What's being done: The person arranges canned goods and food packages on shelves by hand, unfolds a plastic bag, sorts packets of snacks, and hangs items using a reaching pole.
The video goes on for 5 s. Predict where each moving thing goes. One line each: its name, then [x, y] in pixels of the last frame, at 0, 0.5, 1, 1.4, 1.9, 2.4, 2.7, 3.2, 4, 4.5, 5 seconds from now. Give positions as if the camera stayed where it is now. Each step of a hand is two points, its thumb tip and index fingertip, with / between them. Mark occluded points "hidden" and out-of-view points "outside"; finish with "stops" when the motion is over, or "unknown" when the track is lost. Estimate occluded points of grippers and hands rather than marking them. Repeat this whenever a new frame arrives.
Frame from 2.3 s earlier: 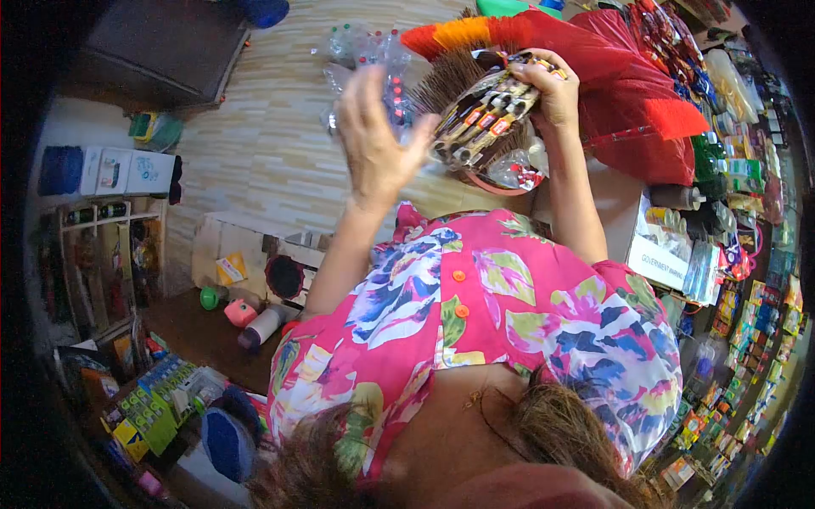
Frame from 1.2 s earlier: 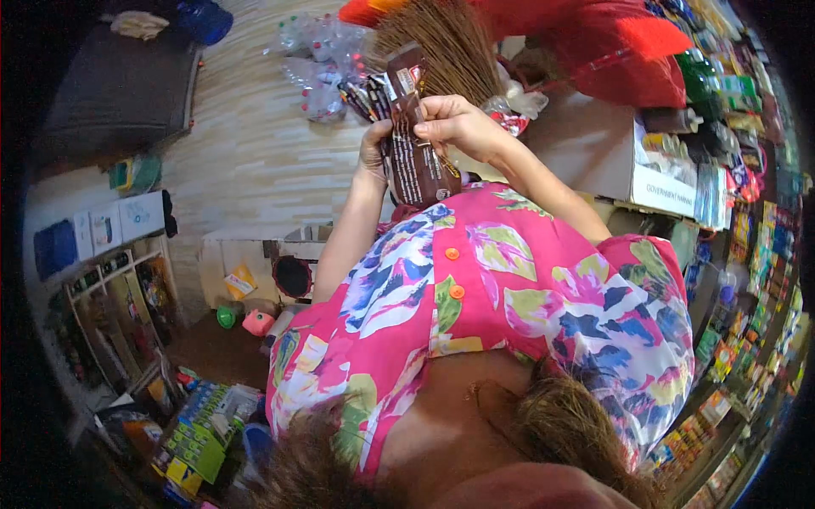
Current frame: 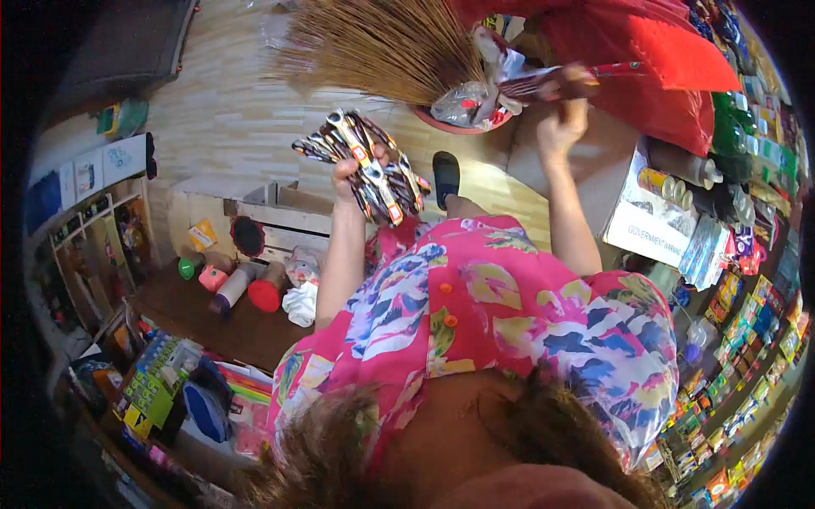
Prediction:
brown sachet strips: [369, 165] [383, 179] [375, 172] [307, 138] [180, 142] [168, 139] [169, 131] [195, 29] [213, 16] outside outside
brown wrapper piece: [545, 87] [477, 119] hidden hidden hidden hidden hidden hidden hidden hidden hidden
left hand: [352, 166]/[371, 142] [378, 183]/[392, 164] [372, 178]/[389, 162] [308, 141]/[313, 121] [145, 182]/[144, 176] [100, 209]/[107, 187] [69, 217]/[81, 214] unknown
right hand: [554, 94]/[558, 80] [478, 128]/[479, 127] [487, 124]/[484, 122] [338, 162]/[324, 114] [206, 104]/[204, 81] [286, 45]/[283, 19] [307, 55]/[298, 32] [335, 15]/[328, 12] outside [320, 27]/[317, 17] outside

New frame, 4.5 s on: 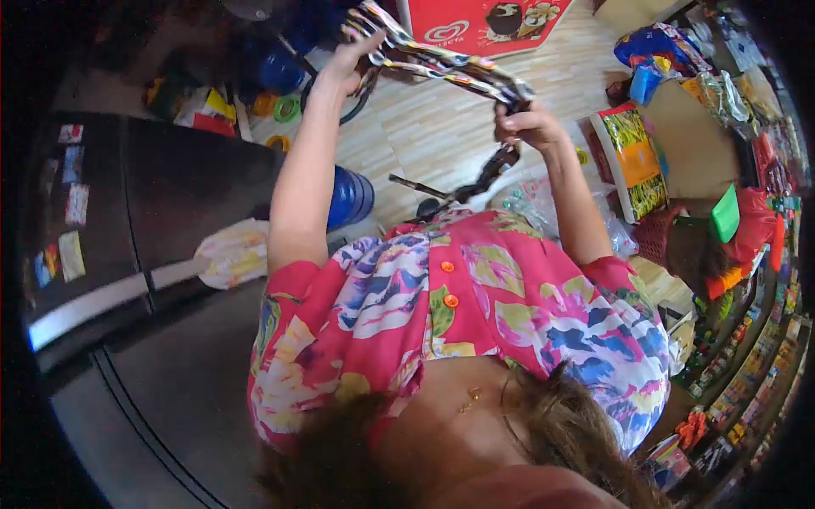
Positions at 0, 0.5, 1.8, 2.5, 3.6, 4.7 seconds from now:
brown sachet strips: [478, 79] [529, 81] [529, 78] [483, 65] [402, 178] [435, 140]
green forked reaching pole: hidden hidden outside outside [213, 90] [517, 10]
left hand: [380, 34]/[380, 33] [428, 115]/[418, 106] [453, 179]/[450, 170] [432, 158]/[418, 123] [420, 201]/[421, 205] [442, 129]/[453, 123]
right hand: [509, 125]/[502, 114] [536, 62]/[533, 62] outside outside [349, 64]/[339, 36] [515, 123]/[517, 116]

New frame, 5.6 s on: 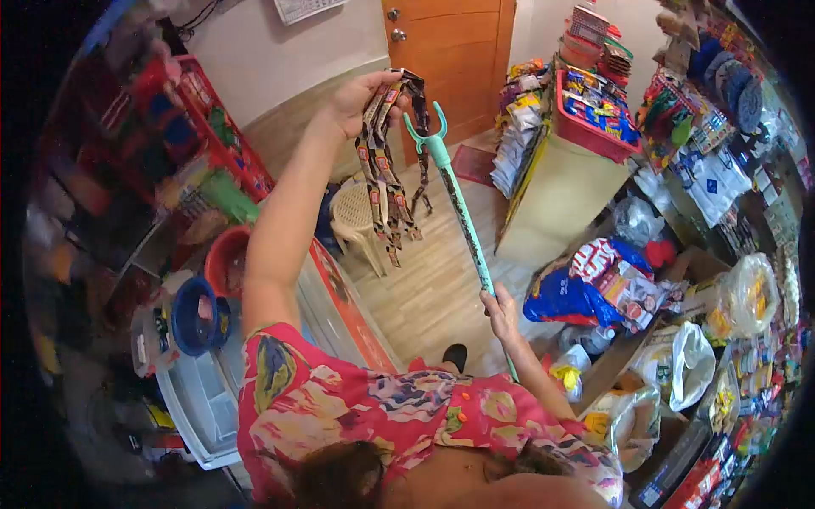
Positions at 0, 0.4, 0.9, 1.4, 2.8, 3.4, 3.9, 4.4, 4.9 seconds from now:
brown sachet strips: [388, 153] [408, 91] [434, 49] [443, 29] outside outside outside outside outside
green forked reaching pole: [469, 235] [467, 150] [472, 85] [476, 71] [524, 10] [540, 0] outside outside outside
left hand: [398, 74]/[406, 86] [417, 29]/[425, 38] [454, 19]/[445, 22] [452, 23]/[451, 21] [525, 2]/[530, 1] outside outside outside [546, 19]/[557, 19]
right hand: [483, 291]/[486, 296] [479, 196]/[486, 206] [485, 126]/[490, 135] [479, 97]/[481, 104] [509, 55]/[513, 57] [509, 81]/[509, 84] [527, 56]/[530, 58] [545, 18]/[552, 19] outside

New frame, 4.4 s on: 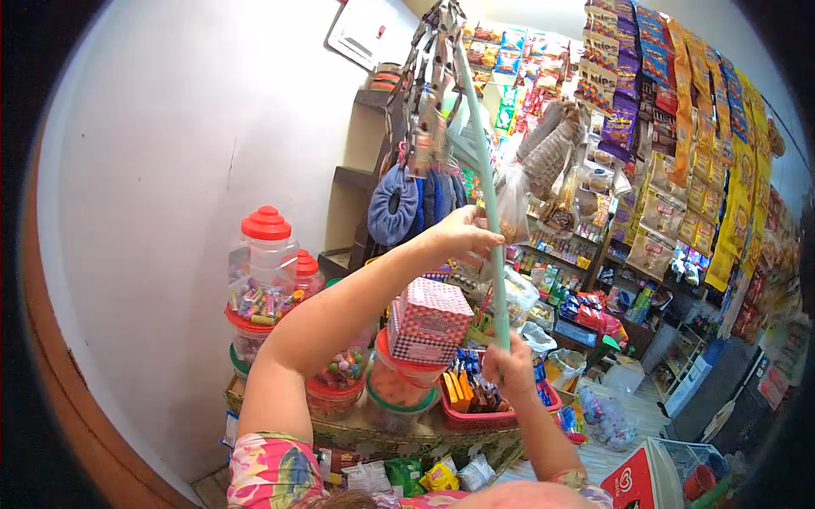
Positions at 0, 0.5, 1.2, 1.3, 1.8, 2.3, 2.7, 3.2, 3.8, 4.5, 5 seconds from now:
brown sachet strips: [427, 83] [383, 51] [398, 62] [402, 63] [423, 62] [453, 55] [484, 62] [520, 98] [520, 98] hidden hidden
green forked reaching pole: [488, 185] [453, 96] [441, 84] [445, 81] [466, 90] [494, 100] [523, 115] [548, 156] [530, 252] [541, 408] [566, 424]
left hand: [505, 240]/[494, 221] [393, 339]/[410, 314] [317, 386]/[333, 366] [319, 391]/[333, 372] [331, 406]/[345, 389] [345, 416]/[361, 400] [343, 421]/[358, 406] [354, 436]/[374, 421] [372, 456]/[392, 442] [524, 434]/[523, 400] [596, 436]/[593, 419]
right hand: [491, 349]/[489, 334] [458, 178]/[464, 189] [435, 137]/[439, 145] [440, 134]/[443, 143] [463, 146]/[464, 148] [492, 152]/[494, 158] [513, 180]/[517, 186] [527, 248]/[530, 247] [494, 355]/[505, 347] [507, 446]/[516, 432] [544, 486]/[546, 481]

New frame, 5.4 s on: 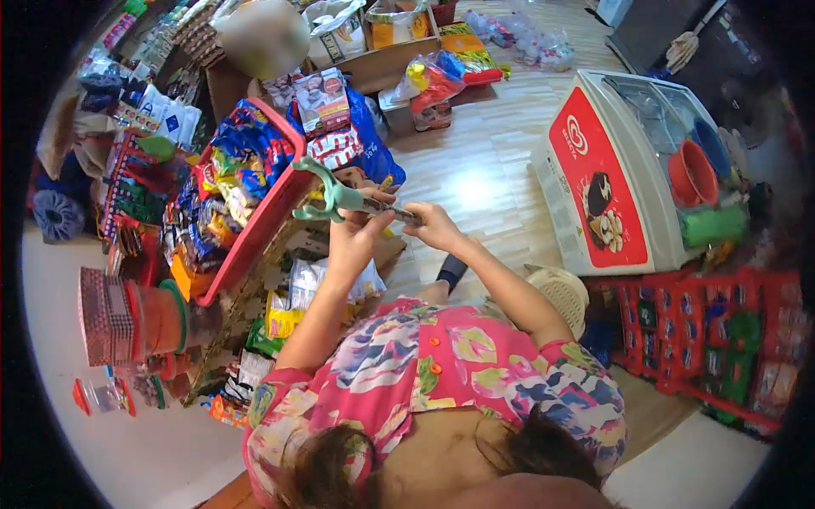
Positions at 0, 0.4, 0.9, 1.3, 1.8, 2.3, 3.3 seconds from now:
green forked reaching pole: [363, 204] [472, 112] [536, 61] [538, 41] [535, 12] [581, 6] outside
left hand: [391, 215]/[387, 198] [477, 107]/[478, 94] [531, 58]/[537, 44] [539, 34]/[539, 27] outside outside outside
right hand: [405, 228]/[405, 217] [470, 127]/[465, 114] [528, 72]/[523, 64] [529, 48]/[527, 41] [528, 12]/[530, 9] [569, 5]/[572, 4] outside

